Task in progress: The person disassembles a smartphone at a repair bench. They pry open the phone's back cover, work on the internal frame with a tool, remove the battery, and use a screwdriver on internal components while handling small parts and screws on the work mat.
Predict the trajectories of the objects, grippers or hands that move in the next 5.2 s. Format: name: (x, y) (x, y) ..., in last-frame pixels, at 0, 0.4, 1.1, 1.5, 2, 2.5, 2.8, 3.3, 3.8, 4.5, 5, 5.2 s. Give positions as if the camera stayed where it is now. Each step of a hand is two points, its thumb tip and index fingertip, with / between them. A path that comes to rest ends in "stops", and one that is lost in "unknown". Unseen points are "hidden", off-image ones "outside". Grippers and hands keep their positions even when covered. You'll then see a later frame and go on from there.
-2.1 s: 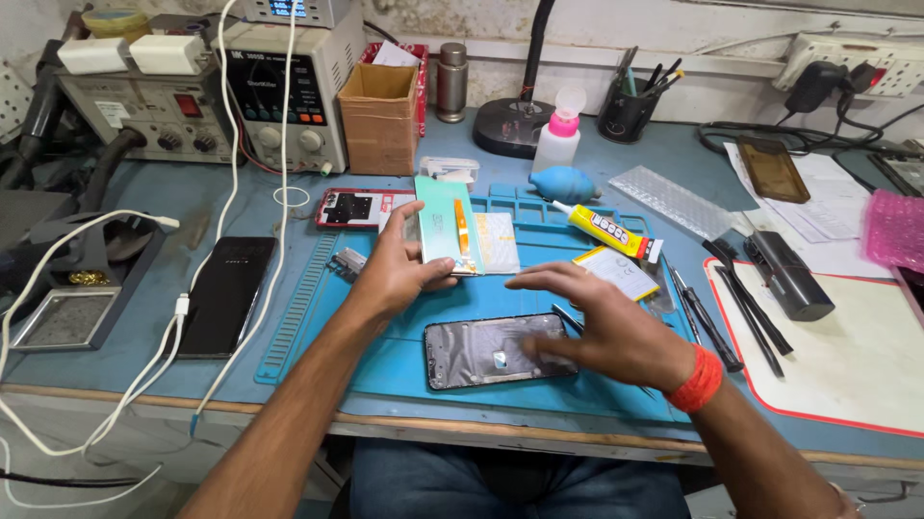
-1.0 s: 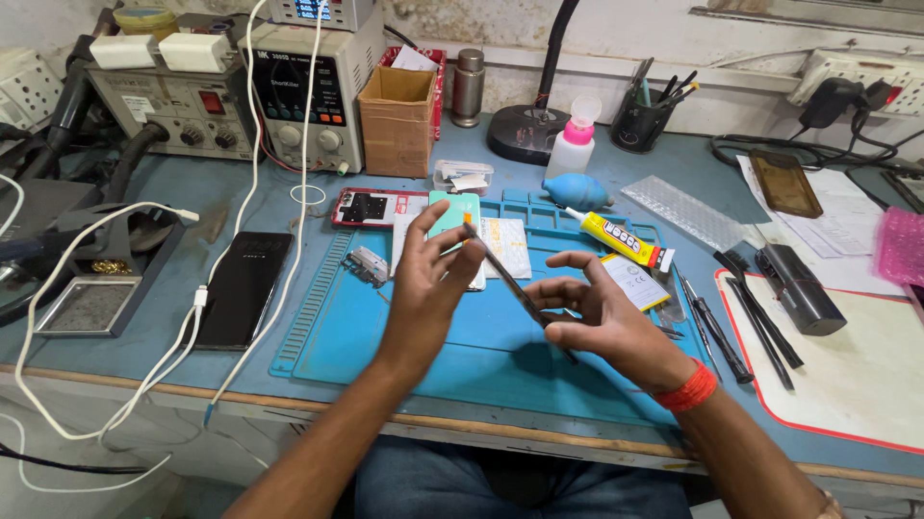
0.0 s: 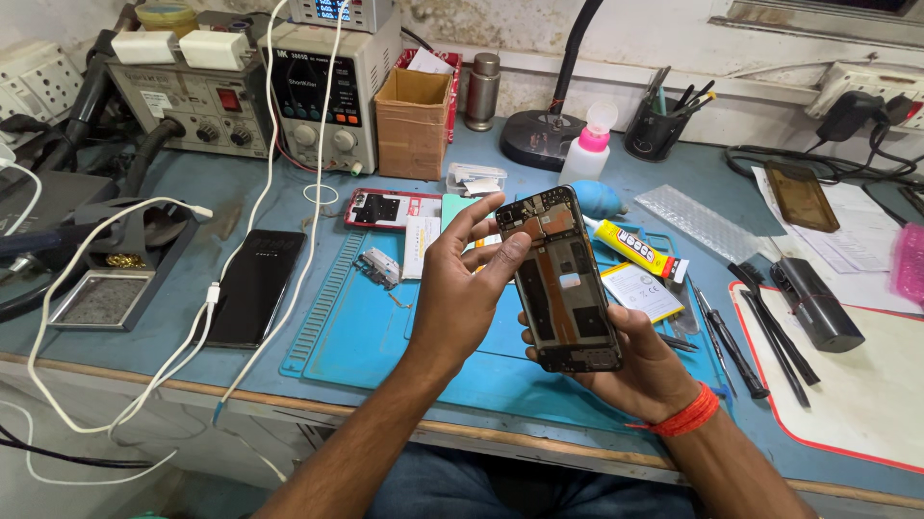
opened smartphone frame: (559, 281) (557, 285) (542, 302) (542, 306) (503, 314) (503, 315) (514, 308) (519, 307) (500, 300) stops
left hand: (526, 241)/(502, 197) (523, 242)/(504, 194) (524, 240)/(520, 218) (514, 265)/(515, 220) (465, 300)/(473, 265) (440, 258)/(399, 180) (426, 255)/(382, 181) (445, 430)/(466, 349) (452, 284)/(454, 249) (470, 294)/(474, 266) (468, 294)/(474, 280) (468, 294)/(472, 280)
right hand: (616, 303)/(545, 295) (617, 307)/(545, 291) (601, 329)/(532, 296) (569, 351)/(558, 295) (514, 387)/(530, 326) (513, 386)/(538, 321) (525, 377)/(553, 311) (530, 375)/(560, 309) (511, 372)/(518, 316) (512, 373)/(503, 319) stops

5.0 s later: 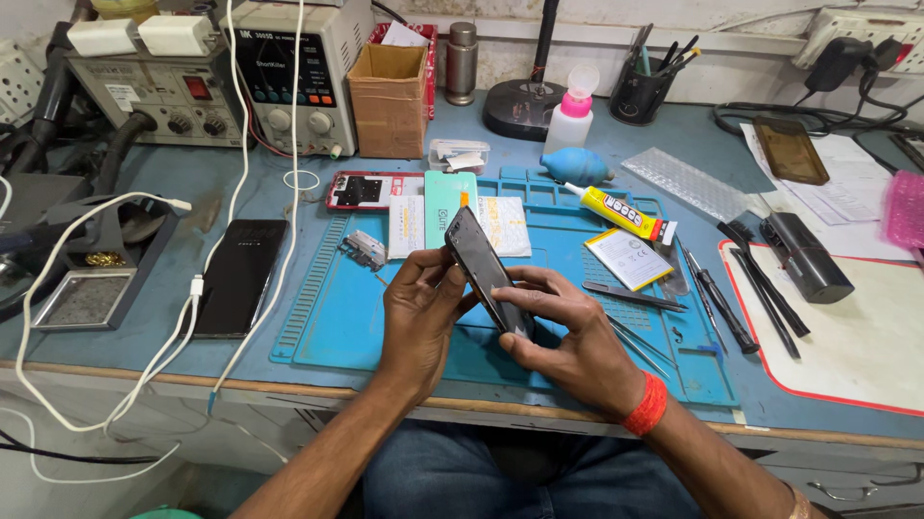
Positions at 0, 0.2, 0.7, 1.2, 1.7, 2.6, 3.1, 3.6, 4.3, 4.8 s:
opened smartphone frame: (488, 277) (487, 277) (503, 279) (509, 281) (511, 281) (516, 286) (512, 288) (543, 271) (537, 284) (518, 291)
left hand: (457, 271)/(463, 257) (457, 271)/(461, 257) (477, 267)/(473, 242) (504, 271)/(483, 232) (502, 272)/(488, 240) (509, 269)/(493, 237) (506, 267)/(486, 236) (505, 262)/(467, 198) (506, 247)/(498, 200) (502, 253)/(497, 204)
right hand: (507, 346)/(493, 293) (506, 346)/(492, 291) (520, 325)/(505, 281) (526, 327)/(511, 278) (528, 331)/(513, 280) (540, 329)/(519, 289) (535, 333)/(516, 290) (609, 279)/(539, 261) (592, 309)/(520, 267) (551, 327)/(532, 275)

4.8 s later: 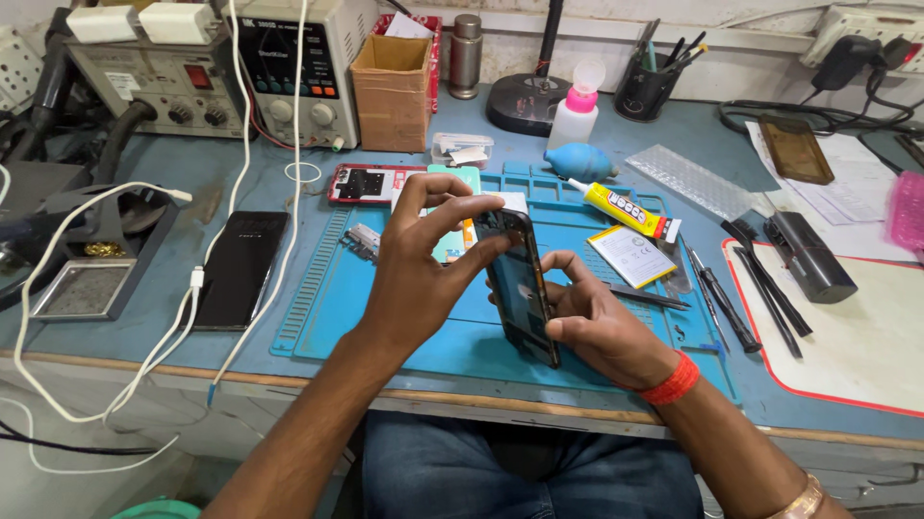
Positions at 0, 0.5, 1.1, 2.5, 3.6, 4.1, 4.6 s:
opened smartphone frame: (520, 287) (541, 290) (566, 285) stops
silver metal tweezers: hidden (625, 333) (671, 352) (709, 229) (699, 281) (706, 262) (703, 284)
left hand: (505, 248)/(501, 198) (535, 261)/(533, 211) (580, 258)/(579, 206) (583, 249)/(584, 199) stops
right hand: (552, 323)/(534, 272) (648, 250)/(657, 226) (626, 303)/(635, 311) (656, 247)/(665, 230) (640, 289)/(654, 265) (649, 270)/(659, 253) (643, 287)/(664, 262)

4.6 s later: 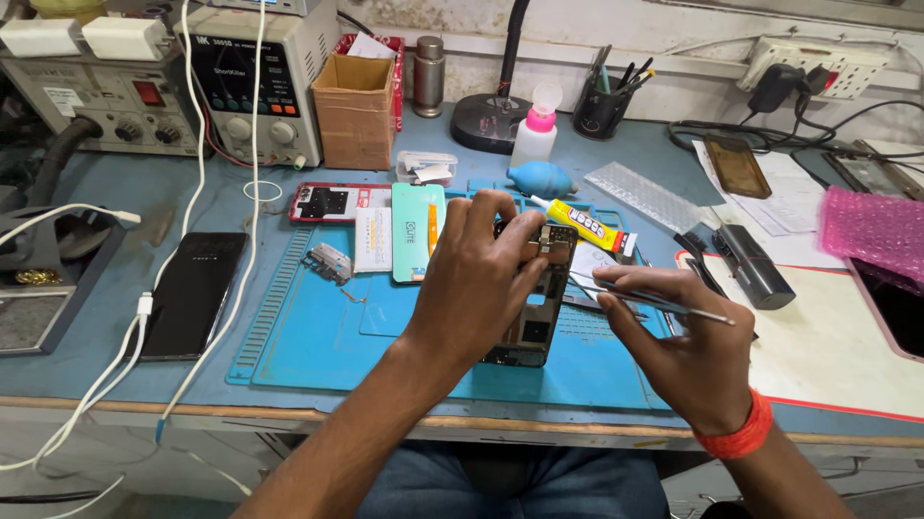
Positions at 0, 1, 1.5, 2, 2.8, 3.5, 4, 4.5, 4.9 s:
silver metal tweezers: (654, 300) (657, 285) (643, 249) (636, 213) (652, 251) (634, 237) (660, 250) (644, 289) (602, 313)
right hand: (604, 299)/(623, 275) (606, 292)/(626, 268) (594, 272)/(610, 249) (587, 260)/(596, 241) (601, 275)/(610, 254) (586, 265)/(594, 252) (604, 276)/(612, 250) (588, 291)/(596, 273) (597, 325)/(602, 314)

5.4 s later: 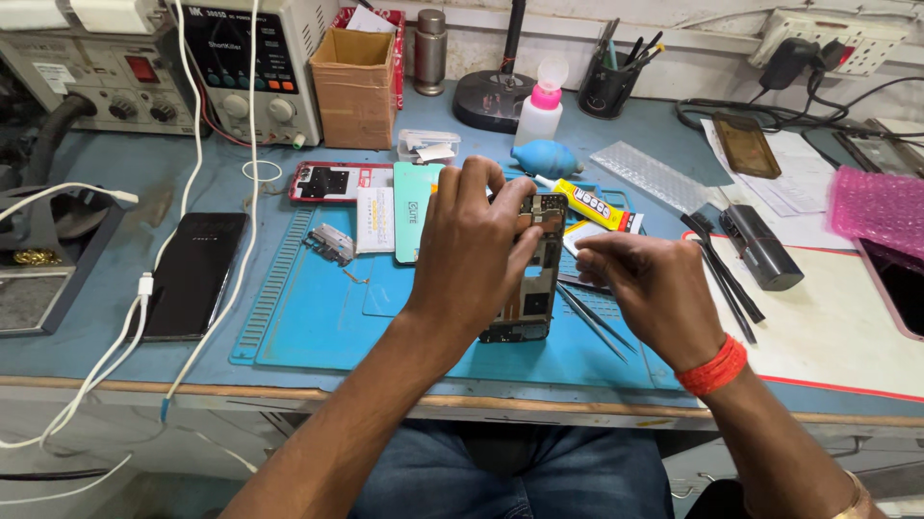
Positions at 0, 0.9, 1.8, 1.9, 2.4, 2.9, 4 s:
left hand: (536, 233)/(527, 191) (532, 228)/(521, 191) (528, 227)/(514, 194) (528, 227)/(514, 194) (528, 223)/(512, 195) stops
right hand: (583, 255)/(580, 242) (549, 242)/(559, 245) (546, 237)/(558, 235) (546, 237)/(556, 236) (543, 245)/(558, 231) (541, 229)/(552, 232) (539, 232)/(549, 230)

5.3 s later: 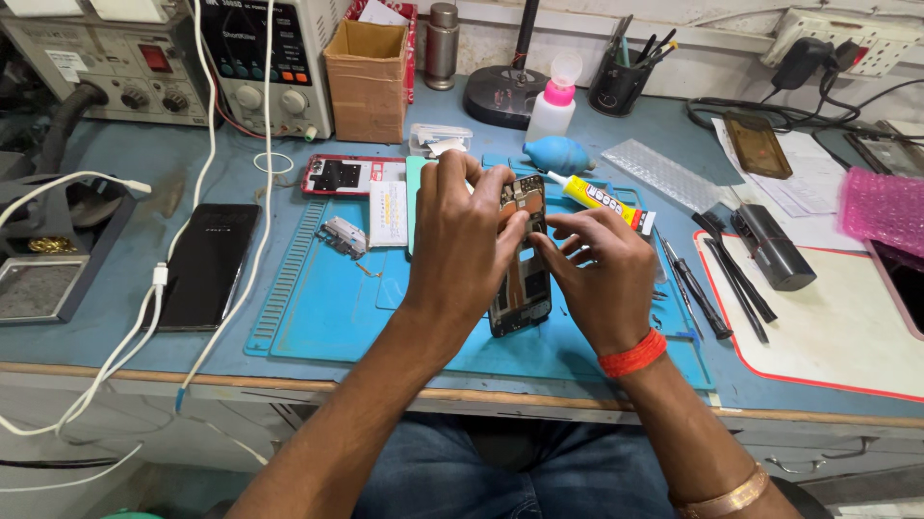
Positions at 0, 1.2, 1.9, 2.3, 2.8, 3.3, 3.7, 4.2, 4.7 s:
opened smartphone frame: (517, 259) (518, 260) (507, 255) (486, 256) (460, 262) (489, 257) (508, 254) (509, 254) (518, 247)
left hand: (520, 216)/(506, 182) (524, 217)/(510, 178) (504, 213)/(486, 173) (464, 202)/(455, 181) (416, 219)/(416, 197) (452, 213)/(462, 182) (496, 207)/(514, 182) (499, 210)/(512, 181) (519, 249)/(519, 183)
right hand: (534, 240)/(547, 218) (550, 259)/(551, 246) (561, 235)/(563, 233) (693, 222)/(694, 215) (660, 280)/(664, 247) (656, 227)/(660, 202) (532, 273)/(553, 245) (531, 257)/(538, 253) (507, 296)/(516, 279)

